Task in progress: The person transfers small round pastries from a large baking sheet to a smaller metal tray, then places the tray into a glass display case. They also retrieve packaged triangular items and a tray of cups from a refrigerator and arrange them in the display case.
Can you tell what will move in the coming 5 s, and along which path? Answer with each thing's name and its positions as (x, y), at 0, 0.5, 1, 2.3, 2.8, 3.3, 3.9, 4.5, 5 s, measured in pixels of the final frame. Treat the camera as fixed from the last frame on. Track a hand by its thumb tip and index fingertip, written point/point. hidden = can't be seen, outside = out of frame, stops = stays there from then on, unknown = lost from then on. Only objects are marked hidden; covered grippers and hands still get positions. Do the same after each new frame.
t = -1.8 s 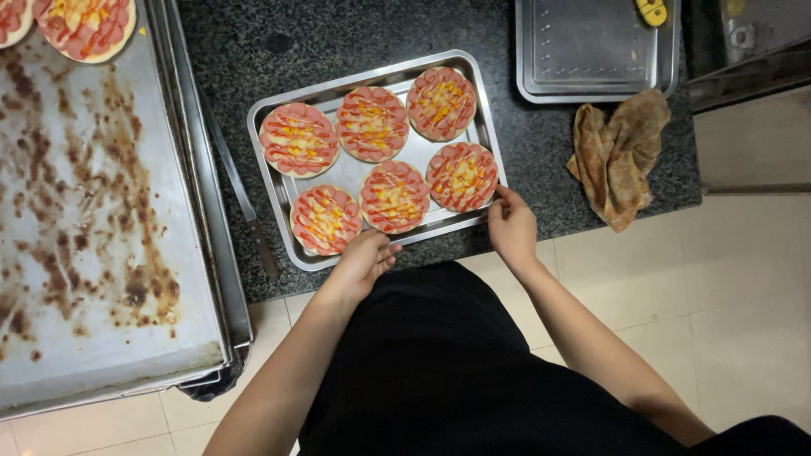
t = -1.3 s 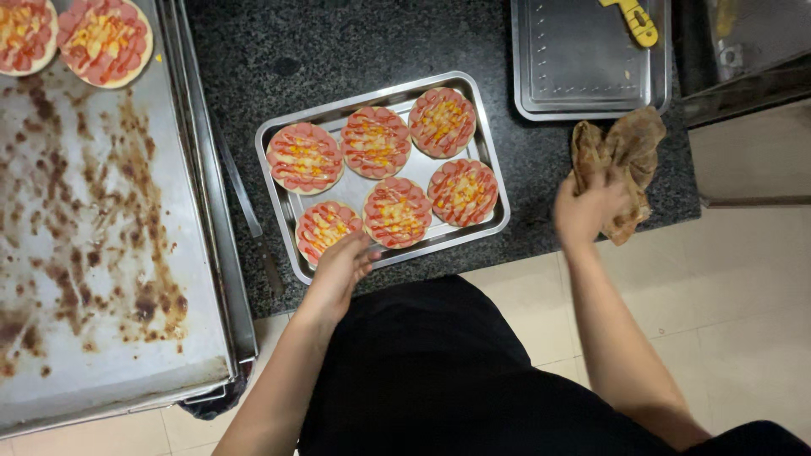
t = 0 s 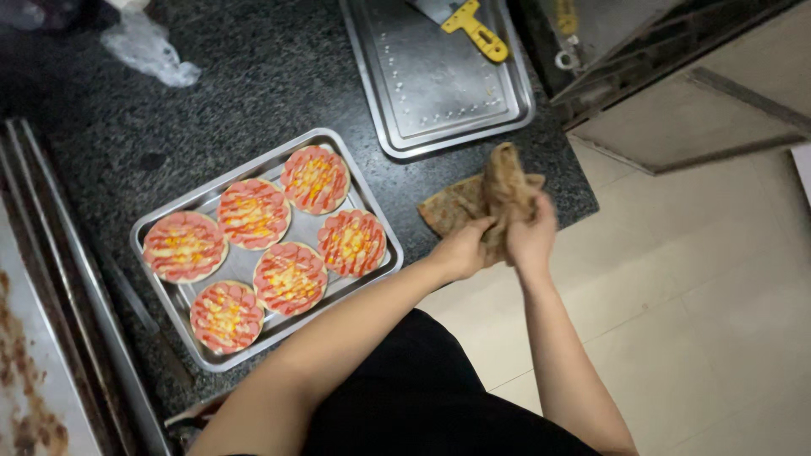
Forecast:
metal tray of six mini pizzas: (267, 248) (267, 248) (300, 176) outside outside outside outside outside outside
brown cloth rag: (492, 203) (548, 136) (548, 136) hidden hidden hidden hidden hidden hidden
left hand: (486, 238)/(492, 215) (272, 245)/(257, 231) (269, 269)/(281, 269) outside outside outside outside outside outside
right hand: (516, 207)/(521, 189) (479, 160)/(483, 135) (403, 91)/(397, 105) outside outside outside outside outside outside

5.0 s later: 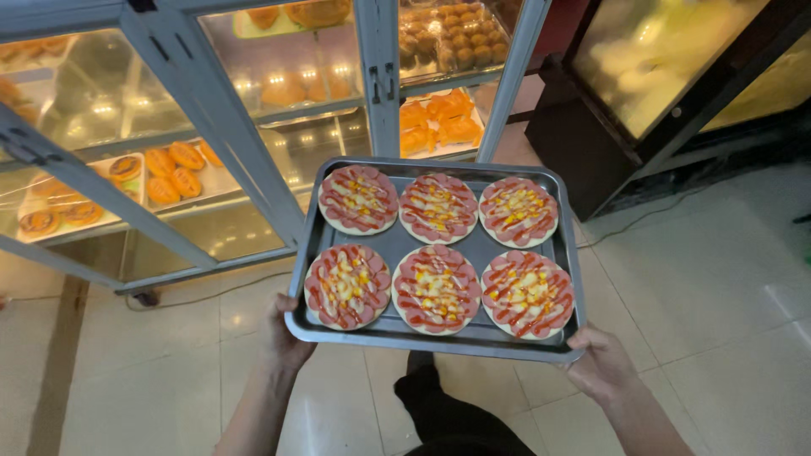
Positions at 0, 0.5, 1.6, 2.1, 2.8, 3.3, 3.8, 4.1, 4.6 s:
metal tray of six mini pizzas: (437, 253) (512, 165) (472, 171) (377, 170) (284, 129) (293, 112) (285, 109) (284, 107) (275, 110)
white-framed glass cabinet door: (304, 108) (304, 108) (258, 173) (51, 6) stops
left hand: (295, 298)/(326, 275) (367, 127)/(372, 130) (306, 262)/(282, 257) (261, 253)/(246, 259) (239, 103)/(246, 77) (245, 96)/(259, 79) (251, 85)/(260, 72) (260, 91)/(269, 77) (278, 109)/(267, 77)
right hand: (568, 338)/(542, 311) (584, 298)/(575, 266) (543, 255)/(517, 246) (414, 242)/(407, 231) (307, 196)/(303, 188) (351, 146)/(343, 139) (354, 124)/(351, 124) (346, 134)/(348, 135) (386, 138)/(399, 127)

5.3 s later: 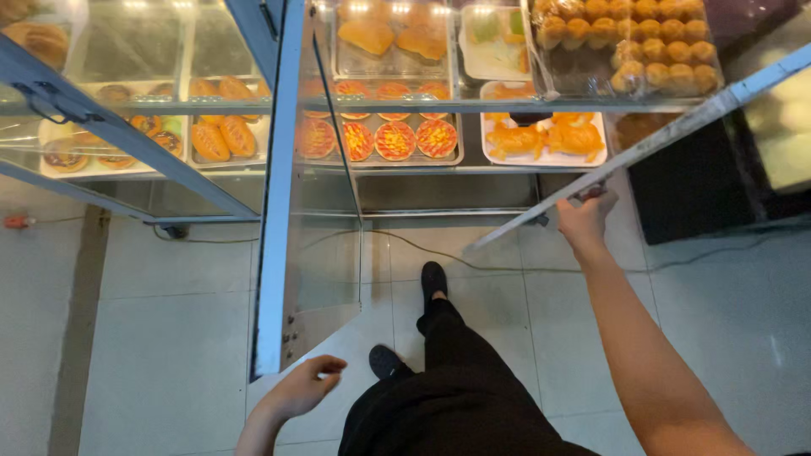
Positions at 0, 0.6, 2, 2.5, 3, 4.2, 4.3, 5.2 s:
white-framed glass cabinet door: (317, 209) (419, 186) hidden hidden hidden hidden hidden hidden
white-framed glass cabinet door: (646, 152) (679, 181) (541, 197) hidden hidden hidden hidden hidden
left hand: (336, 372)/(340, 360) (445, 290)/(454, 272) (674, 332)/(682, 327) outside outside outside outside outside
right hand: (560, 195)/(586, 187) (585, 277)/(604, 254) outside outside outside outside outside outside

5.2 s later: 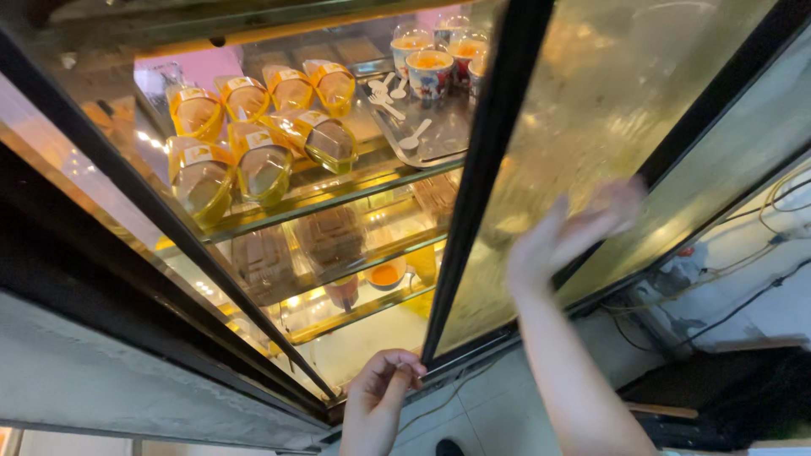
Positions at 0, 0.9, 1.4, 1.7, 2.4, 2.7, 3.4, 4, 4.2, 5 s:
black-framed sliding glass fridge door: (596, 152) (657, 217) stops
metal tray of lidded cups and spoons: (431, 111) (476, 122) (386, 169) (405, 264) outside outside outside outside stops
metal tray of banana-shaped cake packs: hidden (538, 177) (538, 177) (538, 177) (538, 177) (538, 177) (538, 177) (538, 177) (538, 177) (672, 75)
left hand: (407, 366)/(414, 361) (334, 410)/(342, 400) (330, 421)/(338, 413) (354, 438)/(363, 431) (524, 448)/(535, 450) outside (543, 420)/(552, 413) (549, 407)/(560, 402) (519, 376)/(528, 373) (480, 326)/(490, 318)
right hand: (564, 192)/(611, 182) (523, 131)/(528, 134) (464, 206)/(471, 201) (514, 330)/(529, 311) outside outside outside (654, 435)/(638, 412) (570, 364)/(552, 340) (599, 138)/(600, 128)

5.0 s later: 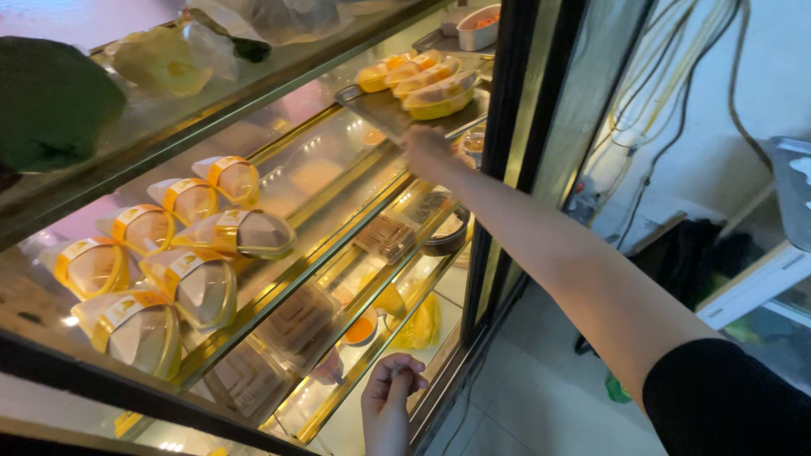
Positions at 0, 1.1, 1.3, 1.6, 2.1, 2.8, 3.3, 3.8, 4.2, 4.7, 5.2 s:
black-framed sliding glass fridge door: (545, 127) (545, 127) (545, 127) (545, 127) (581, 72) (506, 180) (433, 239) (420, 232) (449, 244) (455, 250) (474, 247)
metal tray of banana-shaped cake packs: (418, 95) (326, 213) (334, 216) (338, 204) (367, 209) outside outside outside outside outside outside
left hand: (405, 373)/(409, 360) (379, 359)/(387, 346) (366, 296)/(356, 276) (334, 246)/(337, 249) (319, 270)/(322, 270) outside outside outside outside outside outside
right hand: (413, 159)/(409, 151) (282, 304)/(277, 284) (438, 240)/(441, 223) (487, 219)/(483, 201) (483, 250)/(470, 214) (444, 237)/(432, 221) (363, 287)/(345, 278) (319, 309)/(297, 291) (312, 336)/(296, 343) (351, 353)/(298, 338) (615, 249)/(599, 242)

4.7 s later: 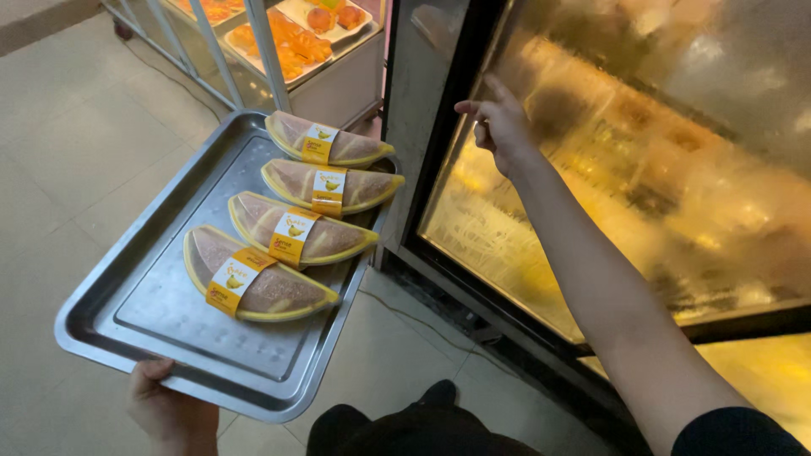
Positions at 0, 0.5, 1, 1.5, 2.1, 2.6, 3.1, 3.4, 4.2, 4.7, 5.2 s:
black-framed sliding glass fridge door: (608, 165) (620, 223) (620, 223) (620, 223) (620, 223) (620, 223) hidden hidden hidden hidden hidden
metal tray of lidded cups and spoons: hidden hidden outside outside outside (463, 288) (319, 167) (264, 62) outside outside outside
metal tray of banana-shaped cake packs: (241, 260) (384, 281) (575, 363) outside (392, 394) (164, 320) (44, 267) (16, 174) outside outside outside
left hand: (164, 362)/(162, 320) (278, 301)/(295, 270) (460, 335)/(482, 324) (391, 411)/(418, 372) (287, 430)/(300, 371) (142, 407)/(148, 373) (52, 351)/(54, 325) (30, 263)/(30, 243) (2, 17)/(23, 8) outside outside
right hand: (481, 117)/(488, 76) outside outside outside outside (501, 382)/(504, 383) (372, 223)/(371, 220) (311, 111)/(313, 109) outside outside outside

